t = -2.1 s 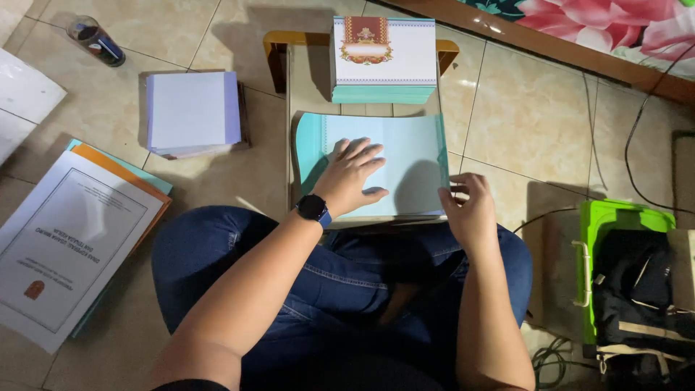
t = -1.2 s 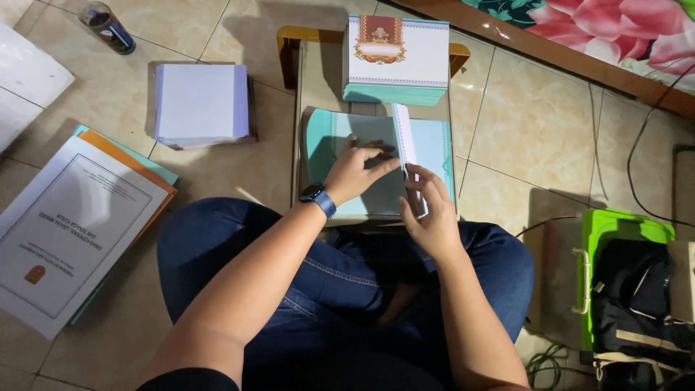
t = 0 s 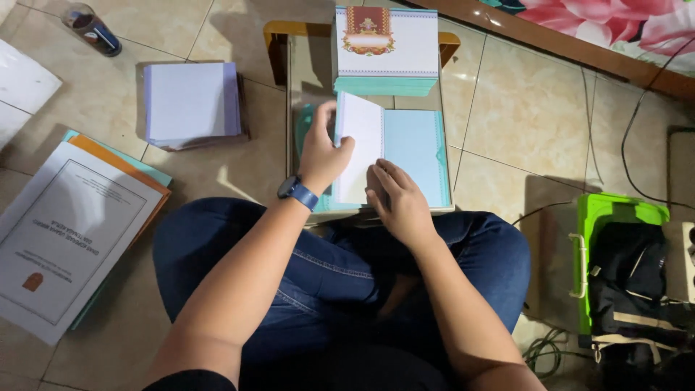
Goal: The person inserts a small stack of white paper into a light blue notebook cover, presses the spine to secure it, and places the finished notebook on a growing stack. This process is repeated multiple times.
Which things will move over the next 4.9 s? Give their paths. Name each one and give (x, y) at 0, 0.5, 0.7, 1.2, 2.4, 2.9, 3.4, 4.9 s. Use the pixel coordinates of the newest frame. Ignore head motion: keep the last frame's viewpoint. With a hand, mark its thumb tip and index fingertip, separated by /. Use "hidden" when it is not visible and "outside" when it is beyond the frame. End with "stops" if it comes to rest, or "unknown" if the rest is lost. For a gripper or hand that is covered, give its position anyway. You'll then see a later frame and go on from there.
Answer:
left hand: (344, 139)/(339, 101) (368, 151)/(370, 126) (366, 150)/(368, 125) (365, 148)/(365, 123) (354, 122)/(342, 128) (355, 136)/(354, 93) (384, 148)/(372, 111) (365, 151)/(360, 125)
right hand: (369, 191)/(373, 166) (389, 171)/(379, 147) (383, 144)/(376, 119) (383, 186)/(381, 154) (444, 159)/(433, 147) (399, 177)/(413, 150) (393, 181)/(380, 175) (392, 190)/(386, 165)

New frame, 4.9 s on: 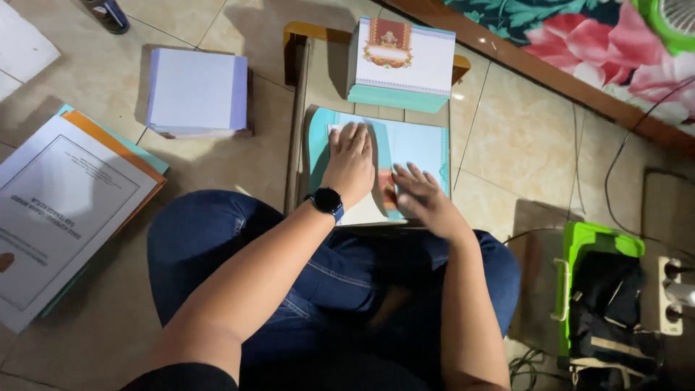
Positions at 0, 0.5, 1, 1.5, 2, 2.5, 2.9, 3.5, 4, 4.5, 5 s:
teal and white folding card: (367, 172) (368, 173) (361, 176) (363, 171) (361, 175) (357, 171) (390, 161) (416, 62) (410, 55) (404, 60) (404, 56)
left hand: (371, 162)/(368, 136) (386, 178)/(397, 174) (378, 169)/(388, 142) (371, 161)/(365, 131) (369, 162)/(365, 132) (362, 235)/(378, 171) (388, 176)/(381, 175) (373, 72)/(360, 27) (376, 90)/(368, 55) (378, 92)/(364, 68) (383, 88)/(366, 53)
right hand: (396, 201)/(391, 177) (421, 176)/(412, 165) (399, 192)/(388, 178) (380, 169)/(376, 141) (384, 197)/(384, 161) (391, 215)/(393, 173) (431, 184)/(430, 156) (453, 102)/(455, 90) (445, 90)/(458, 70) (434, 103)/(448, 76) (450, 106)/(464, 81)

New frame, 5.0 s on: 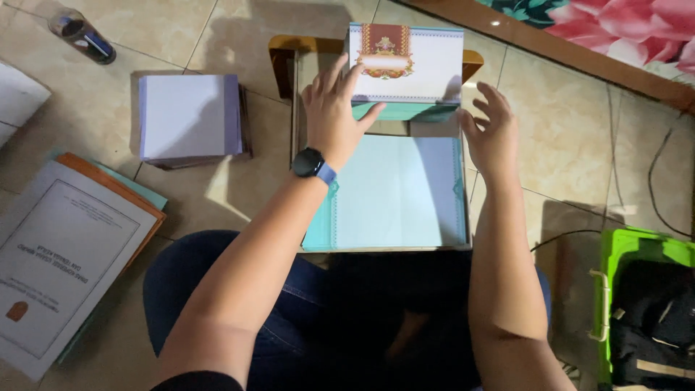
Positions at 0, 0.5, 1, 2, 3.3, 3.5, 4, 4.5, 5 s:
teal and white folding card: (386, 192) (386, 192) (388, 195) (388, 192) (389, 191) (392, 191) (389, 191) (380, 196) (360, 194)
left hand: (383, 101)/(362, 65) (398, 213)/(410, 186) (400, 223)/(401, 193) (383, 210)/(400, 197) (380, 153)/(382, 136) (379, 151)/(386, 137) (390, 199)/(395, 190) (376, 197)/(387, 178) (381, 186)/(389, 158)
right hand: (461, 117)/(477, 87) (452, 208)/(466, 187) (444, 212)/(462, 194) (446, 219)/(468, 200) (442, 232)/(466, 205) (445, 223)/(468, 202) (451, 220)/(469, 193) (430, 240)/(407, 217) (398, 230)/(388, 216)

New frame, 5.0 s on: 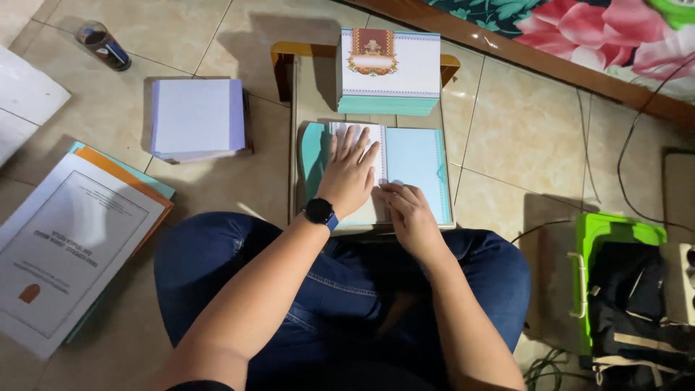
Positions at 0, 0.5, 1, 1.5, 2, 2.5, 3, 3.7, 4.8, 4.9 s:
teal and white folding card: (352, 174) (350, 173) (350, 172) (360, 171) (357, 173) (353, 179) (383, 167) (372, 189) (366, 177) (368, 177)
left hand: (371, 168)/(378, 143) (368, 167)/(370, 146) (364, 167)/(368, 144) (363, 164)/(368, 144) (366, 180)/(390, 173) (366, 184)/(377, 181) (354, 141)/(350, 137) (372, 174)/(378, 154) (373, 173)/(376, 146) (372, 172)/(375, 147)
right hand: (387, 204)/(377, 192) (382, 159)/(375, 131) (387, 207)/(379, 174) (381, 155)/(377, 126) (401, 196)/(411, 161) (472, 168)/(450, 160) (449, 170)/(430, 168) (407, 191)/(407, 167) (383, 157)/(381, 128) (383, 155)/(380, 127)

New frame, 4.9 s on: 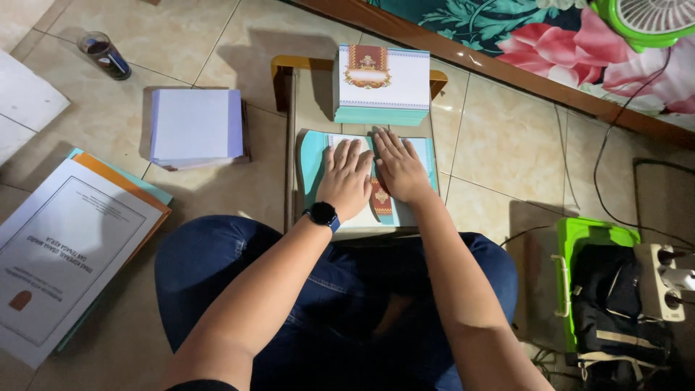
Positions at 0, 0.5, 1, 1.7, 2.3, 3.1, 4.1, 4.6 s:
left hand: (368, 177)/(371, 153) (363, 177)/(370, 152) (363, 175)/(362, 150) (386, 192)/(391, 184) (366, 169)/(372, 175) (373, 181)/(376, 158) (361, 172)/(359, 144) (377, 216)/(370, 171)
right hand: (378, 161)/(375, 135) (384, 212)/(387, 180) (391, 225)/(390, 182) (453, 176)/(431, 169) (433, 179)/(414, 169) (397, 201)/(390, 191) (378, 196)/(376, 165) (428, 183)/(397, 188)

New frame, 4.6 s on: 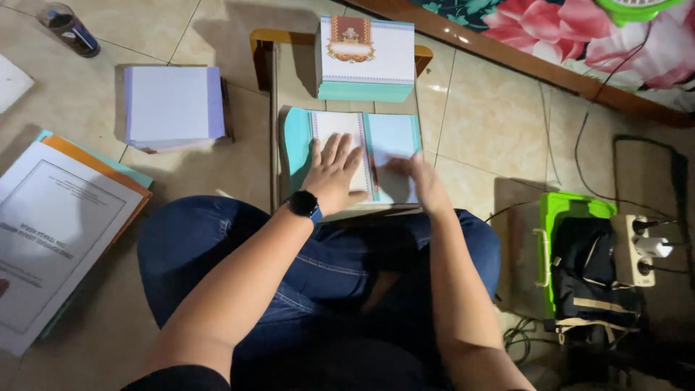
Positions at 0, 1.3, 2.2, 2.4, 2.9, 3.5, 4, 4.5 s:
teal and white folding card: (341, 157) (354, 146) (382, 48) (381, 60) (372, 56) (374, 50) stops
teal and white folding card: (393, 139) (393, 139) (393, 139) (393, 139) (393, 139) (393, 139) (393, 139) (372, 153)
left hand: (366, 193)/(358, 148) (364, 178)/(375, 176) (359, 78)/(337, 19) (353, 98)/(345, 57) (351, 92)/(333, 60) (354, 99)/(345, 73) (379, 178)/(377, 151) (382, 178)/(380, 154)
right hand: (416, 158)/(386, 164) (409, 161)/(402, 146) (421, 53)/(423, 36) (420, 63)/(424, 43) (398, 96)/(410, 56) (420, 118)/(433, 97) (415, 171)/(430, 163) (428, 171)/(437, 161)

